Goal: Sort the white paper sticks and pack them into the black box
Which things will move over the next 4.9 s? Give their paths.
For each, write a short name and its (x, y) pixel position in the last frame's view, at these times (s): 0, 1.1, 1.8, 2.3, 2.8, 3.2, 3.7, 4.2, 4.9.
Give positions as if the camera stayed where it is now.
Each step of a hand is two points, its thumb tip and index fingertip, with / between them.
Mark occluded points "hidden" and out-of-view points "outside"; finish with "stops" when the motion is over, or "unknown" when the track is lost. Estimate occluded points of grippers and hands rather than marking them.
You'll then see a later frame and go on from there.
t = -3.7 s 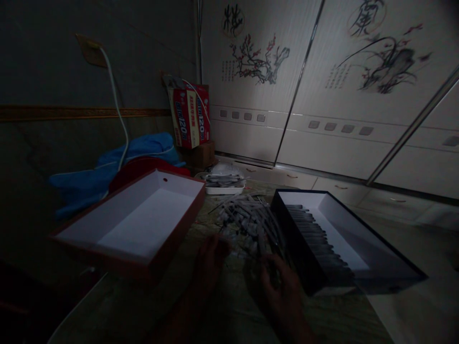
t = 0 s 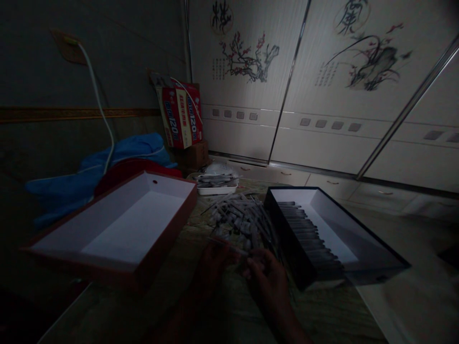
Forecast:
right hand: (250, 258)/(249, 258) (250, 258)/(249, 274) (250, 258)/(249, 275) (248, 260)/(247, 266) (250, 258)/(248, 272) (251, 256)/(247, 274) (248, 261)/(245, 270) (252, 256)/(247, 278) (246, 266)/(242, 265)

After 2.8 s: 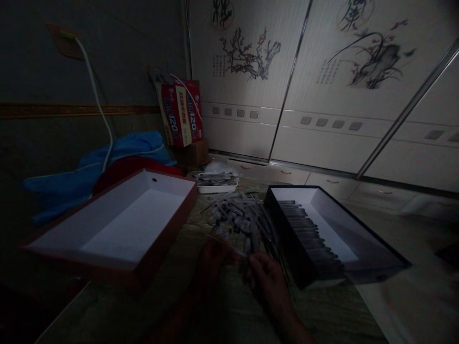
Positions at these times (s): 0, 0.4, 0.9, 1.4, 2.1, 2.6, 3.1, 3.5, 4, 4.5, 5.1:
right hand: (250, 257)/(248, 271) (252, 255)/(247, 273) (248, 260)/(245, 269) (252, 255)/(248, 277) (247, 265)/(242, 264) (248, 262)/(246, 270) (250, 262)/(246, 255) (250, 259)/(244, 262) (252, 256)/(252, 277) (248, 265)/(244, 271) (247, 263)/(244, 274)

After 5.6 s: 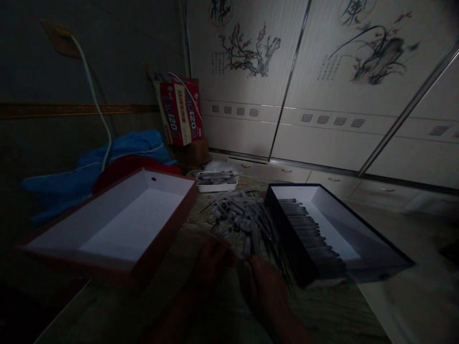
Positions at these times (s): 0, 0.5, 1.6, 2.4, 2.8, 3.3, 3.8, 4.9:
translucent white stick: (233, 250) (235, 254) (259, 242) (233, 255) (232, 256) (232, 254) (233, 255) (286, 196)
left hand: (229, 242)/(229, 246) (231, 245)/(230, 248) (238, 232)/(240, 231) (221, 238)/(220, 234) (222, 237)/(221, 238) (222, 239)/(226, 242) (224, 239)/(229, 242) (218, 234)/(222, 235)
right hand: (246, 265)/(246, 276) (248, 258)/(244, 273) (264, 253)/(260, 247) (240, 271)/(237, 275) (239, 273)/(237, 274) (239, 275)/(238, 272) (241, 269)/(233, 276) (296, 196)/(290, 197)

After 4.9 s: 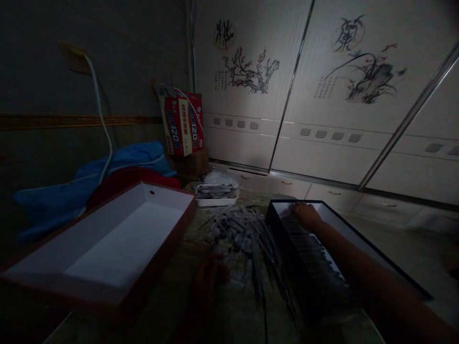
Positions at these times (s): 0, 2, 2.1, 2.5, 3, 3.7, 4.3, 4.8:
translucent white stick: hidden (255, 276) (233, 273) (219, 255) (221, 260) (224, 268) (227, 272) (230, 276)
thin gray stick: hidden hidden hidden hidden (275, 295) (282, 283) (280, 293) (252, 290)
left hand: (219, 257)/(223, 257) (241, 283)/(244, 277) (236, 276)/(238, 272) (227, 265)/(225, 265) (227, 262)/(225, 270) (227, 265)/(224, 265) (227, 266)/(224, 266) (229, 268)/(226, 270)
right hand: (300, 213)/(293, 214) (268, 283)/(264, 277) (271, 283)/(267, 287) (273, 313)/(269, 316) (270, 304)/(273, 317) (273, 293)/(273, 299) (263, 295)/(260, 288) (253, 292)/(250, 279)

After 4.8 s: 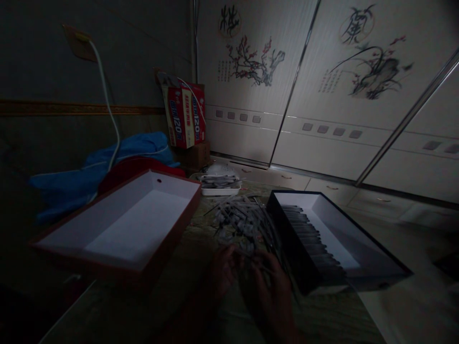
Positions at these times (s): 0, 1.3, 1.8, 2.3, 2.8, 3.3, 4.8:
translucent white stick: (235, 253) (228, 247) (239, 250) stops
left hand: (234, 248)/(231, 249) (226, 242)/(222, 243) (235, 244)/(232, 244) (238, 246)/(235, 245) stops
right hand: (256, 266)/(253, 255) (250, 241)/(247, 242) (258, 262)/(253, 254) (256, 264)/(250, 255) (255, 261)/(254, 253) (256, 259)/(253, 264) (257, 262)/(253, 269)

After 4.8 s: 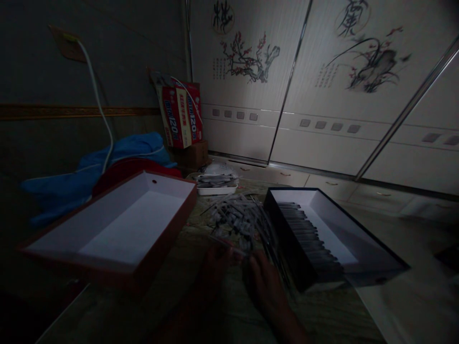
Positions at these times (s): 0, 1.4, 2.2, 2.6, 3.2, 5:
translucent white stick: (235, 249) (263, 241) (241, 251) (234, 256) (233, 257) (233, 252)
left hand: (234, 247)/(231, 248) (240, 249)/(246, 242) (217, 233)/(218, 234) (219, 236)/(220, 239) (219, 235)/(219, 238) (228, 241)/(232, 245)
right hand: (251, 261)/(248, 269) (270, 250)/(264, 248) (251, 267)/(245, 260) (242, 271)/(237, 269) (242, 271)/(237, 268) unknown

